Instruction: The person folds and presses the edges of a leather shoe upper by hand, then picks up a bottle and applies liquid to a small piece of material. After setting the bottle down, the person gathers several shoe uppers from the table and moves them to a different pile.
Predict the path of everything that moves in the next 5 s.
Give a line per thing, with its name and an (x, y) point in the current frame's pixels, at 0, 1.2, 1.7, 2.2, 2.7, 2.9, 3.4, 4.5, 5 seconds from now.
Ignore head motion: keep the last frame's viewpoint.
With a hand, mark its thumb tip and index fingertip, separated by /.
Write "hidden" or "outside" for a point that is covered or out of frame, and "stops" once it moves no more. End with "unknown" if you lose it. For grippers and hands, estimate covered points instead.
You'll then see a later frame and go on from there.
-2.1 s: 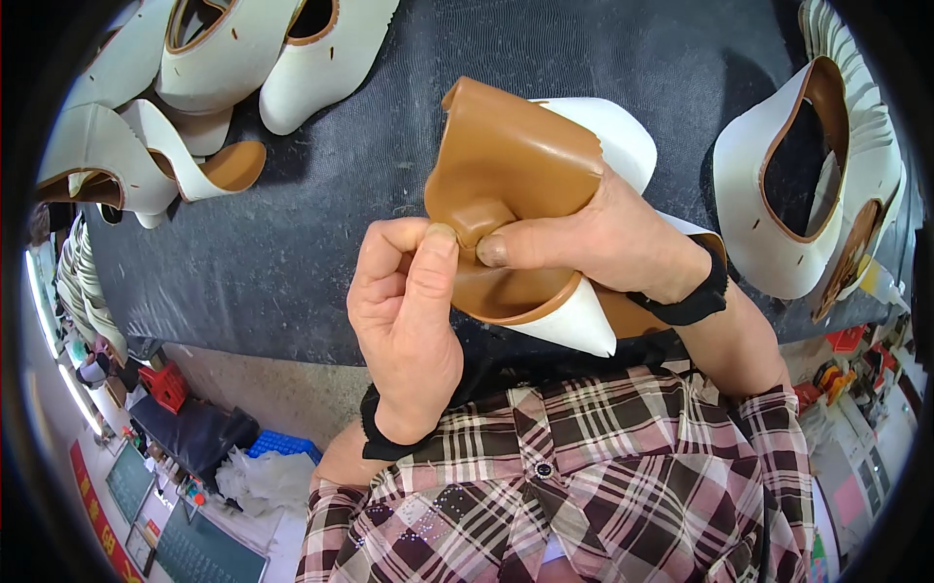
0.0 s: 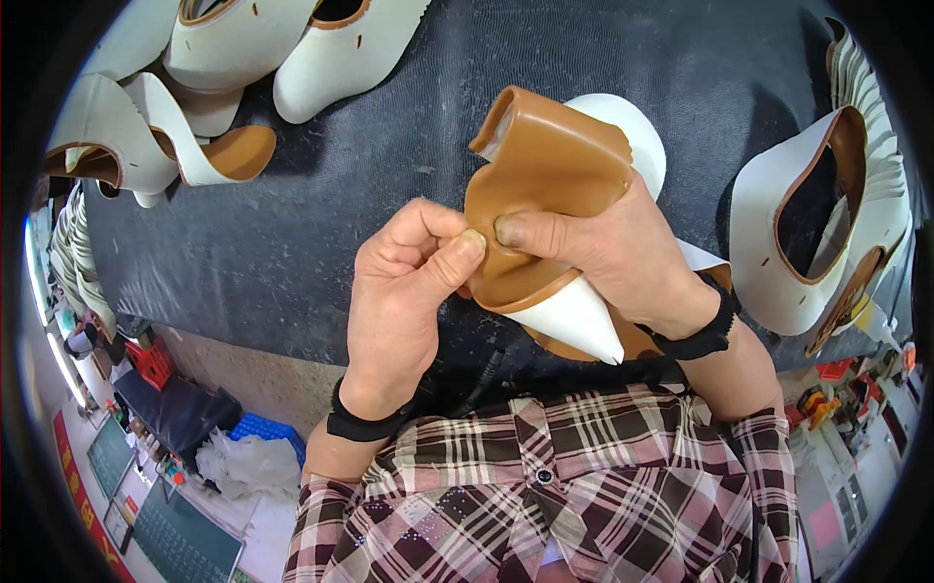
white shoe upper with brown lining: (552, 189) (578, 211) (600, 160) (604, 155) (606, 160) (609, 160) (606, 160) (586, 281) (554, 285)
left hand: (472, 236)/(481, 234) (466, 223)/(472, 221) (479, 249)/(481, 236) (486, 240)/(492, 228) (481, 236)/(490, 224) (483, 234)/(492, 222) (474, 227)/(485, 228) (473, 309)/(484, 293) (481, 320)/(476, 319)
right hand: (514, 222)/(506, 186) (713, 255)/(712, 220) (525, 257)/(525, 235) (520, 240)/(520, 228) (515, 237)/(517, 224) (517, 235)/(520, 224) (505, 228)/(518, 224) (548, 343)/(539, 283) (531, 340)/(507, 275)

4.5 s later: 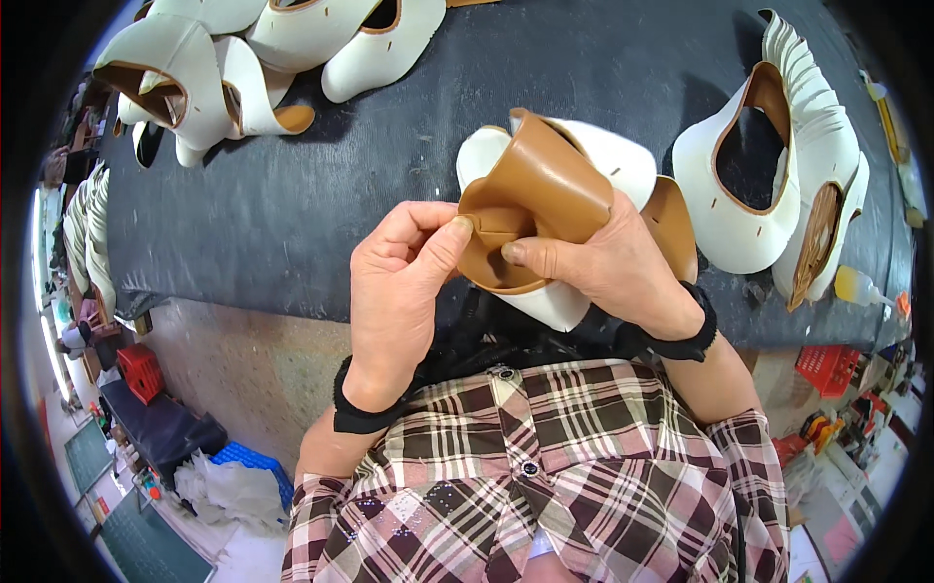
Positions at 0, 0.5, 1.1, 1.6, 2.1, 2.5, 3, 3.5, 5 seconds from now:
white shoe upper with brown lining: (547, 197) (522, 203) (511, 182) (502, 184) (511, 182) (513, 178) (515, 171) (520, 162) (518, 164)
left hand: (457, 220)/(467, 213) (464, 237)/(460, 242) (451, 211)/(450, 217) (438, 210)/(444, 214) (463, 214)/(465, 218) (457, 200)/(464, 209) (473, 193)/(479, 207) (482, 203)/(481, 206) (466, 186)/(478, 192)
right hand: (519, 247)/(511, 203) (505, 248)/(485, 195) (490, 219)/(476, 186) (474, 220)/(463, 185) (502, 223)/(482, 190) (498, 217)/(481, 179) (515, 211)/(487, 177) (509, 182)/(494, 165) (505, 184)/(493, 159)

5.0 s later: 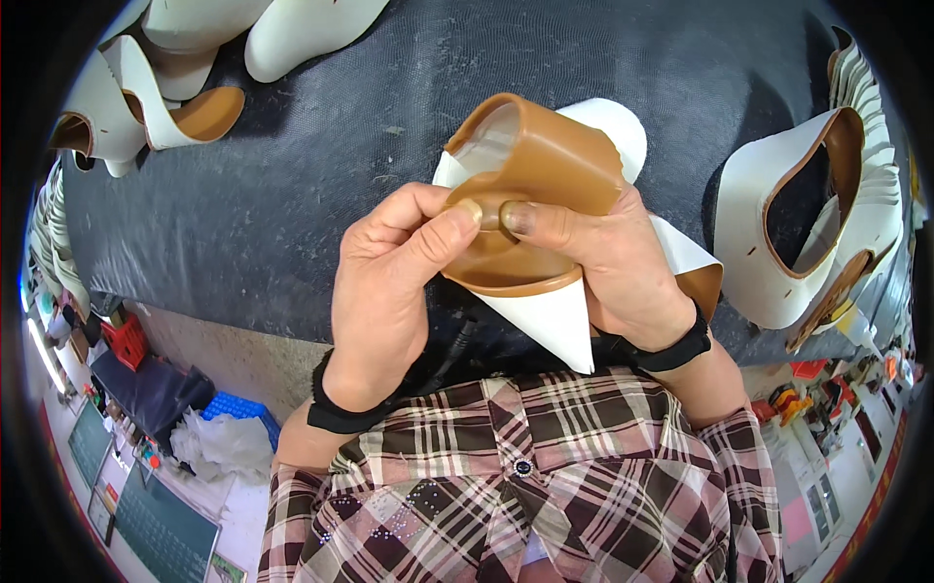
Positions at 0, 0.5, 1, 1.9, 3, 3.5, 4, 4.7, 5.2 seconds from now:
white shoe upper with brown lining: (543, 182) (542, 184) (537, 198) (542, 185) (516, 207) (510, 209) (514, 216) (495, 228) (498, 231)
left hand: (467, 215)/(482, 216) (443, 195)/(476, 219) (484, 249)/(471, 245) (477, 247)/(461, 255) (431, 218)/(442, 234) (413, 219)/(440, 248) (413, 220)/(401, 231) (281, 219)/(406, 236) (365, 244)/(408, 259)
right hand: (523, 214)/(505, 164) (524, 212)/(506, 159) (500, 237)/(490, 180) (495, 219)/(489, 190) (494, 239)/(476, 192) (498, 244)/(477, 179) (484, 256)/(477, 226) (476, 253)/(469, 232) (473, 260)/(479, 253)

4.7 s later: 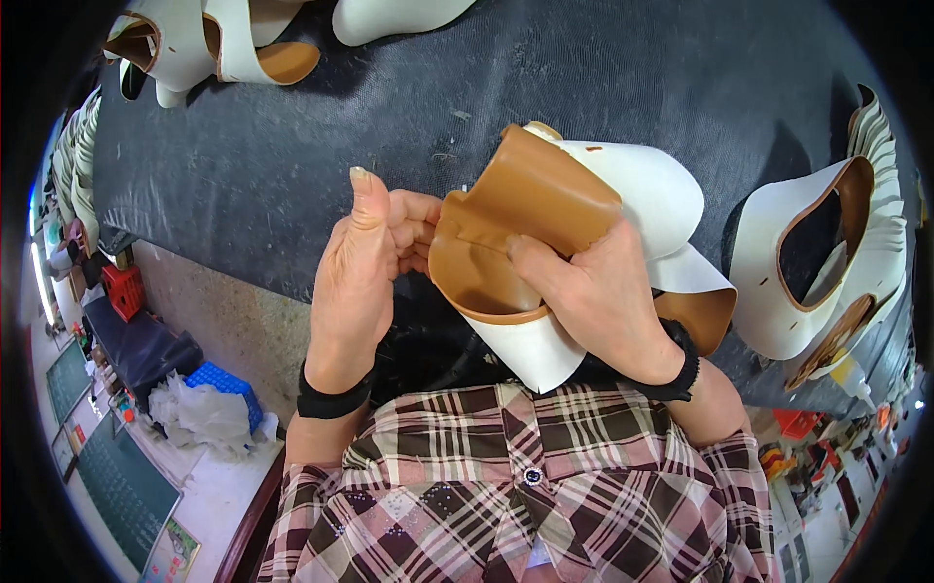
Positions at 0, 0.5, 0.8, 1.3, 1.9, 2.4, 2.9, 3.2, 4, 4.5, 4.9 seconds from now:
white shoe upper with brown lining: (552, 216) (551, 222) (534, 218) (527, 236) (561, 230) (533, 114) (522, 134) (528, 132) (558, 145) stops
white shoe upper with brown lining: (692, 294) (692, 294) (692, 294) (692, 294) (692, 294) (625, 281) (604, 260) (677, 311) (627, 292) (602, 298) (635, 321)
left hand: (351, 163)/(459, 214) (423, 211)/(455, 238) (429, 209)/(454, 233) (430, 234)/(454, 273) (459, 232)/(472, 244) (351, 96)/(356, 98) (356, 124)/(362, 119) (357, 162)/(357, 151) (556, 316)/(579, 212) (610, 362)/(587, 164) (574, 231)/(587, 226)
right hand: (529, 237)/(522, 220) (524, 244)/(525, 243) (516, 255)/(507, 209) (522, 257)/(505, 201) (512, 263)/(515, 201) (697, 301)/(709, 268) (643, 231)/(654, 208) (729, 342)/(734, 331) (650, 384)/(667, 337) (634, 224)/(633, 207) (634, 245)/(607, 235)

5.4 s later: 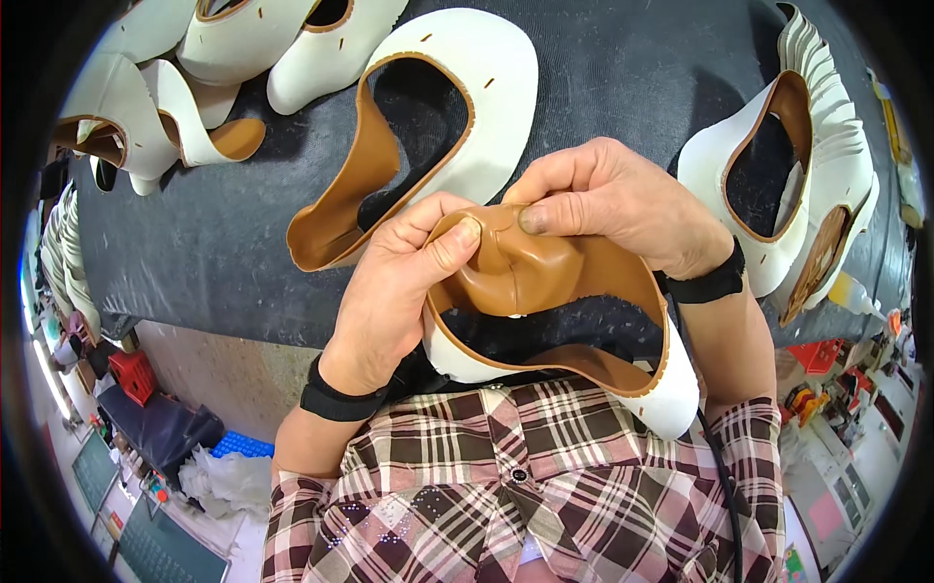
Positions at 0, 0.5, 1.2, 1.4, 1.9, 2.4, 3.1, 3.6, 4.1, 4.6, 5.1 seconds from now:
white shoe upper with brown lining: (562, 289) (553, 264) (543, 274) (554, 260) (608, 262) (591, 246) (564, 218) (558, 208) (567, 220) (567, 215) (565, 234)
left hand: (471, 224)/(496, 224) (480, 222)/(496, 215) (441, 201)/(481, 199) (457, 218)/(490, 203) (498, 263)/(505, 245) (486, 243)/(494, 256) (479, 218)/(486, 244) (477, 214)/(483, 240) (474, 203)/(478, 238) (494, 211)/(493, 236) (508, 252)/(502, 226)
right hand: (528, 223)/(505, 225) (532, 214)/(514, 216) (737, 121)/(725, 98) (617, 293)/(611, 271) (566, 289)/(546, 201) (554, 261)/(525, 211) (543, 235)/(510, 199) (550, 228)/(517, 191) (548, 264)/(517, 195) (558, 249)/(524, 191) (563, 208)/(529, 183)

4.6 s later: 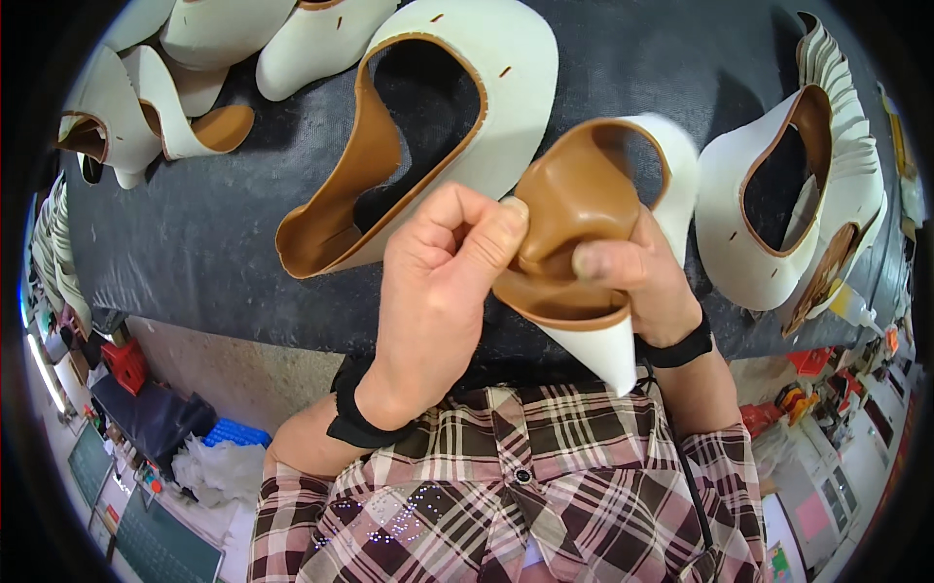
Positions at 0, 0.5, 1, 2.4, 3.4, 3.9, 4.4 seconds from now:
white shoe upper with brown lining: (591, 226) (585, 245) (582, 243) (575, 250) (578, 229) (587, 240) (567, 227)
left hand: (512, 215)/(510, 241) (526, 261)/(520, 232) (531, 261)/(512, 242) (502, 238)/(510, 230) (466, 225)/(476, 233) (464, 220)/(482, 242) (460, 226)/(477, 251)
right hand: (579, 259)/(543, 194) (586, 216)/(548, 186) (585, 204)/(537, 186) (596, 188)/(534, 186) (525, 245)/(520, 203) (539, 249)/(530, 224) (535, 243)/(514, 218)

